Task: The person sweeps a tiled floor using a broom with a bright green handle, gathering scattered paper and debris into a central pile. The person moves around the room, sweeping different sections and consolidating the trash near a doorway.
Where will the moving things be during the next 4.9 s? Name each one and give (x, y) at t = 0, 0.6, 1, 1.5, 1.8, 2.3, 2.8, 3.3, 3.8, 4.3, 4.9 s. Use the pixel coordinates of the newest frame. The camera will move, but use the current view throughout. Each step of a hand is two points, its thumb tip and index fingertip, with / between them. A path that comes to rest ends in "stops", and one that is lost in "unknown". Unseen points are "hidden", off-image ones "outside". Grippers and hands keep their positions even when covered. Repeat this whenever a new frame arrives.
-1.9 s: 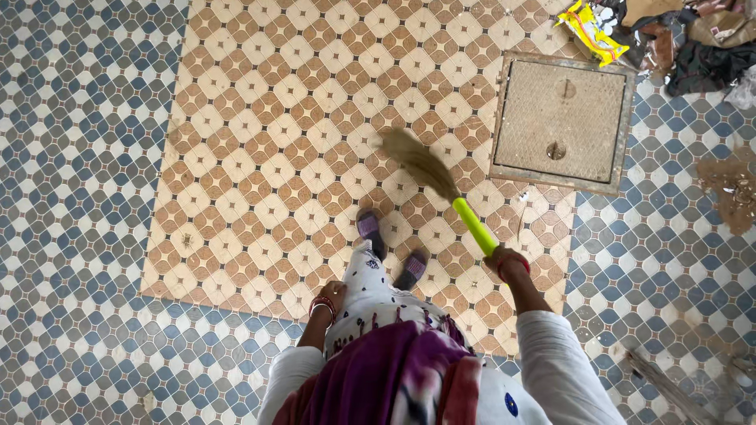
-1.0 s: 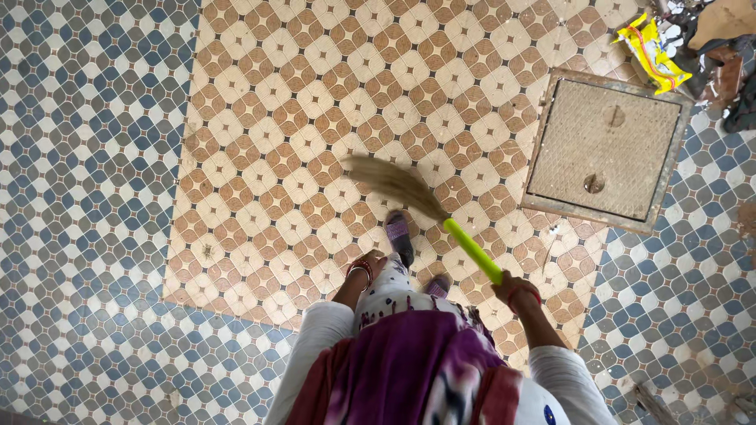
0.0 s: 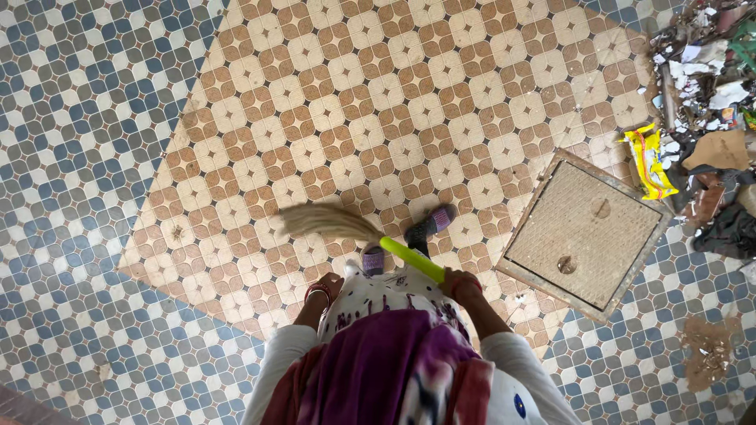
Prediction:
grass broom with bright green handle: (383, 241) (526, 151) (430, 188) (562, 142) (522, 97) (465, 88) (539, 20) (476, 4) outside (579, 39) (556, 60)
left hand: (347, 275)/(340, 274) (431, 190)/(425, 187) (398, 207)/(391, 206) (404, 187)/(396, 197) (409, 151)/(401, 158) (412, 93)/(404, 99) (403, 81)/(396, 89) (445, 13)/(436, 22) outside outside outside
right hand: (435, 284)/(448, 275) (519, 236)/(534, 238) (482, 219)/(484, 217) (551, 198)/(555, 211) (520, 183)/(533, 187) (502, 151)/(515, 152) (515, 101)/(526, 112) (517, 56)/(527, 58) (585, 29)/(593, 48) (584, 101)/(596, 112) (472, 61)/(457, 80)

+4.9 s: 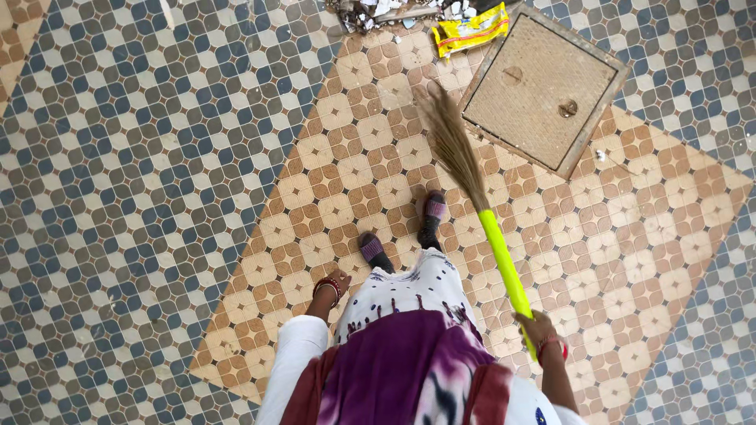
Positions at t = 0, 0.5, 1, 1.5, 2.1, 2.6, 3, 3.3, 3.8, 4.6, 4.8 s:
grass broom with bright green handle: (484, 211) (520, 290) (539, 208) (602, 305) (600, 241) (625, 267) (644, 210) (684, 266) (694, 211) (741, 262) (741, 221)
small white paper scrap: (600, 155) (600, 155) (600, 155) (600, 155) (600, 155) (600, 155) (729, 126) (713, 41) (563, 90) stops
left hand: (355, 275)/(348, 277) (392, 240)/(387, 238) (424, 235)/(415, 236) (492, 200)/(483, 198) (518, 187)/(509, 186) (572, 130)/(560, 128) (584, 136)/(572, 133) (633, 131)/(621, 128) (625, 152)/(610, 148) (680, 189)/(662, 184) (680, 182)/(659, 179)
right hand: (510, 310)/(518, 316) (486, 329)/(487, 338) (533, 305)/(540, 307) (550, 315)/(548, 326) (564, 331)/(568, 336) (569, 272)/(562, 280) (592, 260)/(589, 273) (622, 266)/(611, 278) (658, 266)/(653, 277) (696, 299)/(690, 307) (713, 285)/(703, 291)

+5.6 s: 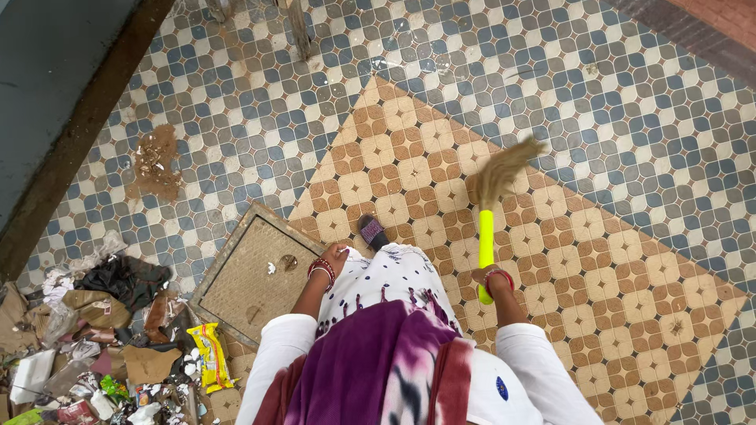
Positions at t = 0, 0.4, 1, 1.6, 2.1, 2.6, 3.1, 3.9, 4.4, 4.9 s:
grass broom with bright green handle: (486, 211) (378, 204) (537, 174) (509, 62) (381, 101) (431, 123) (298, 205) (290, 220) (278, 141) (255, 161)
left hand: (351, 249)/(348, 246) (350, 234)/(345, 233) (346, 225)/(343, 227) (414, 150)/(408, 152) (411, 197)/(403, 206) (395, 217)/(392, 223) (366, 272)/(370, 276) (367, 303)/(373, 304) (304, 267)/(308, 269) (299, 264)/(308, 266)
right hand: (468, 272)/(479, 275) (438, 261)/(449, 250) (499, 198)/(499, 207) (514, 128)/(519, 132) (462, 108)/(463, 95) (452, 144)/(464, 143) (367, 192)/(378, 183) (349, 215)/(362, 208) (346, 164)/(359, 159) (311, 150)/(321, 140)

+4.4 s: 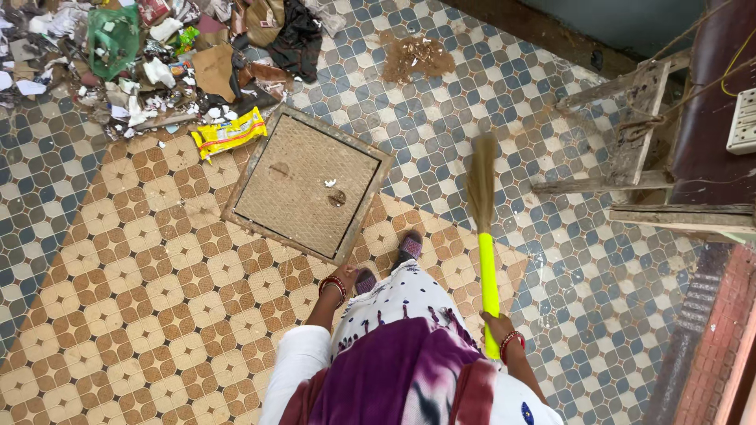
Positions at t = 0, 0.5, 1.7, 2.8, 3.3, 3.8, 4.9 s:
grass broom with bright green handle: (484, 235) (457, 205) (432, 116) (498, 81) (513, 64) (489, 8) (474, 37)
left hand: (362, 268)/(358, 268) (362, 260)/(359, 265) (373, 173)/(368, 176) (381, 137)/(376, 143) (392, 126)/(385, 134) (399, 120)/(392, 128) (416, 127)/(409, 133)
right hand: (475, 308)/(480, 316) (478, 264)/(487, 268) (479, 188)/(488, 188) (515, 160)/(528, 160) (500, 105)/(507, 115) (530, 71)/(537, 71) (501, 91)/(506, 100)

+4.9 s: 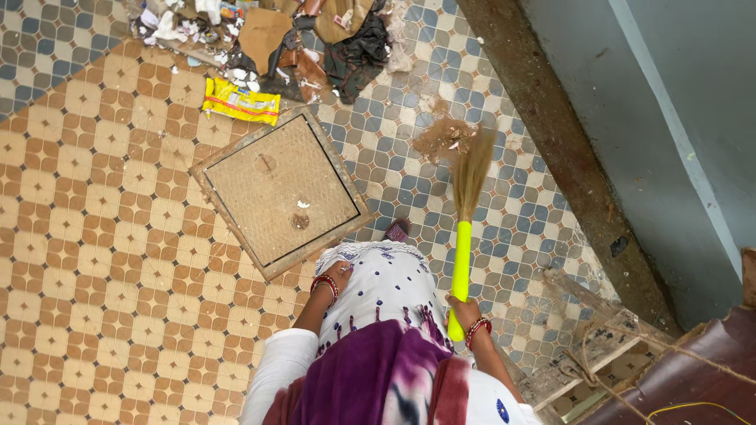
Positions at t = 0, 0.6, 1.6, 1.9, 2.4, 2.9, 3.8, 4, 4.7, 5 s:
grass broom with bright green handle: (464, 223) (385, 174) (305, 266) (346, 269) (316, 233) (359, 284) (299, 333) (311, 329) (253, 326) (255, 332)
small white paper scrap: (302, 203) (302, 203) (302, 203) (302, 203) (302, 203) (302, 203) (220, 245) (222, 283) stops
left hand: (356, 267)/(351, 262) (333, 296)/(330, 291) (283, 371)/(282, 365) (287, 359)/(284, 354) (321, 330)/(321, 330) (332, 327)/(330, 328) (308, 356)/(307, 353) (304, 371)/(304, 367) (296, 386)/(299, 383) (270, 378)/(274, 375)
right hand: (446, 296)/(448, 302) (416, 265)/(422, 265) (346, 330)/(353, 334) (368, 335)/(374, 337) (385, 308)/(395, 291) (420, 261)/(409, 248) (369, 309)/(359, 298) (378, 313)/(368, 294) (337, 320)/(333, 301) (313, 309)/(309, 291)

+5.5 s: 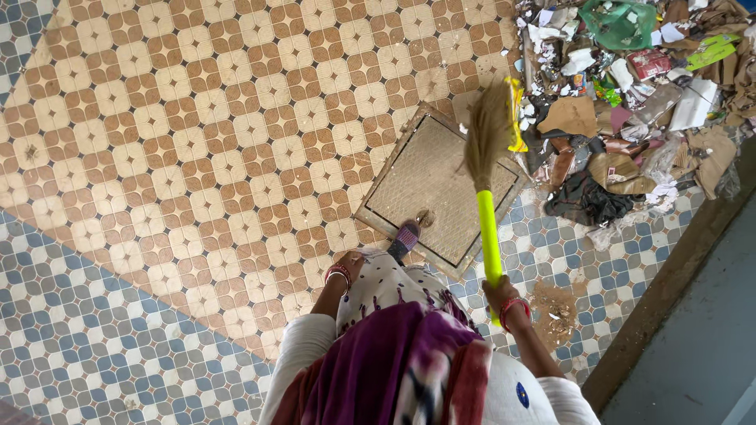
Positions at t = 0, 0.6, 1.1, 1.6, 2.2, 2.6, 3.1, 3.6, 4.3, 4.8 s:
grass broom with bright green handle: (484, 192) (428, 170) (358, 120) (338, 115) (360, 38) (370, 15) outside outside outside outside
left hand: (367, 256)/(363, 254) (337, 220)/(334, 219) (290, 177)/(287, 179) (273, 163)/(271, 166) (294, 127)/(290, 132) (313, 0)/(312, 8) outside/(306, 11) outside outside outside
right hand: (482, 282)/(492, 286) (450, 238)/(464, 235) (382, 204)/(400, 202) (371, 172)/(387, 165) (378, 118)/(393, 120) (402, 66)/(416, 66) (457, 14)/(458, 34) outside outside outside

